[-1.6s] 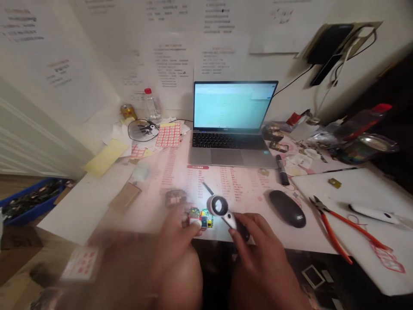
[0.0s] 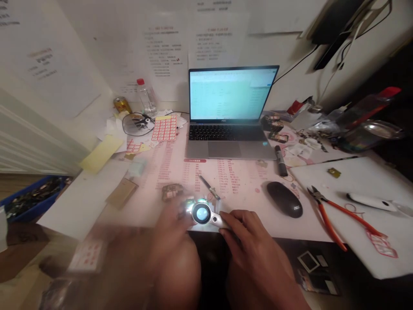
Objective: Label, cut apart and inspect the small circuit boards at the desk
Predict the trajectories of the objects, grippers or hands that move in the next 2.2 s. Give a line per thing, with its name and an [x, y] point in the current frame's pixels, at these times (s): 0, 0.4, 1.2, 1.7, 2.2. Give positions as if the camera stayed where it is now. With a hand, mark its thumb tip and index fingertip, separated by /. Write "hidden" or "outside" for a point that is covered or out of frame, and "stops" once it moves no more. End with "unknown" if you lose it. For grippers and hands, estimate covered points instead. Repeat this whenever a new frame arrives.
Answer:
small yellow-green circuit board with red-bordered label: [199, 212] [199, 212] [188, 226] [197, 216] [199, 207]
white lighted magnifying glass: [211, 217] [211, 218] [235, 195] stops
left hand: [198, 216]/[193, 197] [197, 217]/[192, 198] [190, 235]/[188, 211] [164, 208]/[158, 187] [167, 201]/[169, 186]
right hand: [227, 228]/[218, 215] [226, 229]/[217, 216] [222, 220]/[222, 200] [206, 223]/[198, 219] [203, 214]/[201, 207]

